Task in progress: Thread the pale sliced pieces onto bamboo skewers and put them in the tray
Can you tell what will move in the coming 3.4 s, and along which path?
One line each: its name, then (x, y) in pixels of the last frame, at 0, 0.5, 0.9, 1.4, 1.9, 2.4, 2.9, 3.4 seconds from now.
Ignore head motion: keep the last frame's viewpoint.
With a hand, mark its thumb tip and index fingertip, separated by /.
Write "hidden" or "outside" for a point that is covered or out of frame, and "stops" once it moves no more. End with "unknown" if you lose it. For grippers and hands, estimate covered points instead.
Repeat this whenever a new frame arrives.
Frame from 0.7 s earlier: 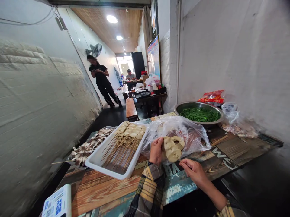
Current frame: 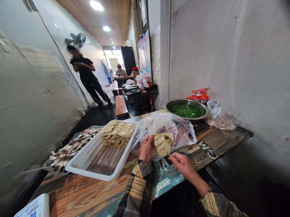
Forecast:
left hand: (154, 135)/(155, 135) (153, 135)/(154, 135) (154, 135)/(155, 135) (155, 134)/(160, 134) (158, 136)/(158, 133) (162, 137)/(163, 137) (162, 137)/(162, 138) (163, 138)/(162, 139)
right hand: (170, 157)/(170, 162) (170, 157)/(168, 160) (171, 157)/(168, 160) (173, 154)/(170, 156) stops

